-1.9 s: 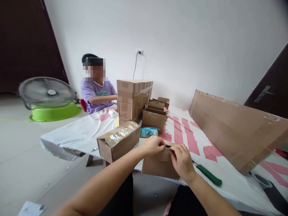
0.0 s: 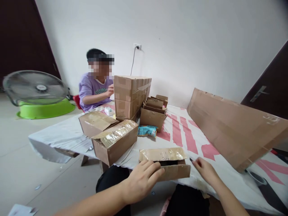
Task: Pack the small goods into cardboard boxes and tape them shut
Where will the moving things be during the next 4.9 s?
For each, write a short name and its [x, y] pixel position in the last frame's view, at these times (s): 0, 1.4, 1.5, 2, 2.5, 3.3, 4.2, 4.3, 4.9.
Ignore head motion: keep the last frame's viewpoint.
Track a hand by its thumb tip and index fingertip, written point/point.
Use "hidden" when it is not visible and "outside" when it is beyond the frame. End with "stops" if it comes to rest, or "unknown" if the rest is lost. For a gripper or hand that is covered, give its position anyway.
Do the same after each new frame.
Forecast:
small cardboard box with notched flaps: [166, 164] [164, 164] [166, 164] [161, 146] [158, 144] [158, 144] [156, 128] [157, 125] [155, 117]
green and white toothpaste tube: hidden [161, 158] [163, 154] [174, 132] [170, 123] [159, 156] [156, 143] [156, 140] [157, 127]
left hand: [157, 175]/[165, 170] [157, 170]/[162, 166] [158, 168]/[162, 165] [158, 140]/[157, 133] [169, 124]/[166, 117] [152, 161]/[151, 150] [150, 148]/[151, 133] [151, 144]/[152, 131] [154, 130]/[151, 121]
right hand: [193, 160]/[196, 167] [163, 162]/[162, 156] [165, 161]/[162, 153] [183, 129]/[181, 128] [179, 122]/[177, 120] [162, 157]/[166, 149] [160, 159]/[163, 150] [160, 159]/[163, 151] [160, 159]/[161, 153]

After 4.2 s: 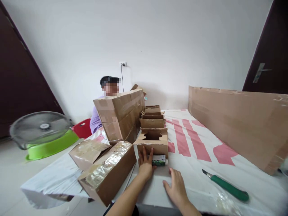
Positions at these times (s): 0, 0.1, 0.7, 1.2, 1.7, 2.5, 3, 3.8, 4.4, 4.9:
small cardboard box with notched flaps: [152, 144] [153, 140] [152, 130] stops
green and white toothpaste tube: [158, 161] [158, 156] [157, 140] stops
cardboard box with shiny tape: [108, 172] [108, 172] [108, 172] [108, 172] [117, 173] [161, 175] [161, 175] [159, 176] [159, 178] [160, 179]
taped cardboard box with small white label: [89, 153] [89, 153] [89, 153] [89, 153] [89, 153] [94, 157] [99, 160] [106, 174] [102, 176] [102, 176]
green utility knife: [227, 186] [227, 186] [227, 186] [227, 186] [227, 186] [227, 186] [227, 186] [227, 186] [227, 186] [217, 181]
left hand: [153, 167]/[151, 149] [154, 162]/[152, 146] [155, 144]/[150, 135] [154, 180]/[153, 164] [114, 188]/[90, 178] unknown
right hand: [167, 181]/[168, 168] [167, 181]/[168, 169] [167, 181]/[167, 171] [166, 180]/[166, 175] [169, 176]/[173, 167] [181, 173]/[179, 163] [181, 172]/[177, 166] [181, 171]/[176, 166] [190, 174]/[180, 176] [223, 183]/[218, 176]

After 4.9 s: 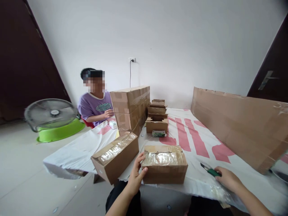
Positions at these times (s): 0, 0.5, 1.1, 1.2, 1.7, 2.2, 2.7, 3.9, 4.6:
cardboard box with shiny tape: [164, 164] [165, 166] [167, 167] [167, 167] [167, 167] [167, 167] [168, 168] [167, 173] [167, 173]
green utility knife: [213, 172] [189, 146] [167, 153] [171, 153] [200, 158] [211, 171] hidden [218, 179] [218, 179]
left hand: [146, 167]/[145, 157] [145, 166]/[145, 157] [147, 166]/[149, 158] [147, 166]/[148, 157] [146, 166]/[148, 157] [150, 158]/[149, 149] [151, 159]/[150, 156] [147, 156]/[148, 154] [147, 161]/[147, 158]
right hand: [218, 175]/[214, 170] [195, 149]/[187, 142] [169, 153]/[163, 151] [175, 153]/[171, 153] [203, 157]/[196, 160] [215, 173]/[207, 167] [195, 157]/[190, 155] [156, 158]/[152, 159] [157, 157]/[152, 159]

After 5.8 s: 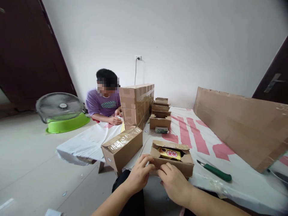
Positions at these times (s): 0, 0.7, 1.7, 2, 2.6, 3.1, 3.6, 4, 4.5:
left hand: [147, 169]/[156, 171] [158, 161]/[161, 160] stops
right hand: [163, 180]/[158, 178] [178, 152]/[175, 152] [176, 152]/[173, 151] [174, 149]/[172, 148] [184, 149]/[183, 152] [224, 185]/[219, 184] [220, 186]/[218, 183] [196, 161]/[194, 159] [161, 150]/[160, 151]

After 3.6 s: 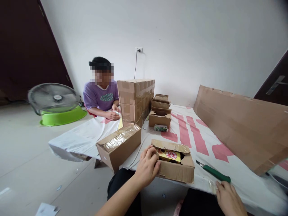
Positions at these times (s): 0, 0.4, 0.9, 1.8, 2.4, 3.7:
right hand: [219, 188]/[216, 185] [197, 163]/[196, 161] [160, 150]/[159, 151] [160, 143]/[160, 145] [161, 145]/[157, 146] [154, 141]/[154, 142]

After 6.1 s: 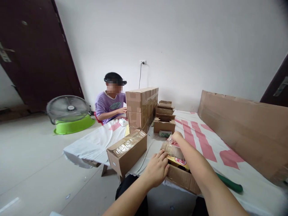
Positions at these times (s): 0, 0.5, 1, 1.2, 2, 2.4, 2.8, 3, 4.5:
cardboard box with shiny tape: [179, 170] [180, 164] [180, 164] [181, 165] [181, 164] [179, 163] [178, 161] [174, 151] [170, 144]
yellow snack box: [177, 161] [177, 161] [177, 161] [177, 161] [176, 156] [177, 148] [188, 139] [196, 127] [177, 161]
strip of packing tape: [170, 140] [213, 157] [226, 200] [228, 201] [236, 206] [236, 206] [236, 206] [236, 206] hidden
left hand: [169, 166]/[169, 161] [169, 165]/[169, 160] [169, 165]/[169, 162] [169, 164]/[168, 164] [171, 165]/[171, 165] [168, 158]/[165, 147] [162, 154]/[163, 140] [158, 143]/[159, 137] [167, 168]/[167, 157]
right hand: [169, 135]/[171, 133] [214, 156]/[211, 157] outside/[222, 206] [219, 204]/[215, 198] [182, 165]/[179, 151] [184, 154]/[182, 147] [197, 138]/[197, 134] [205, 132]/[207, 126] [183, 169]/[182, 159]

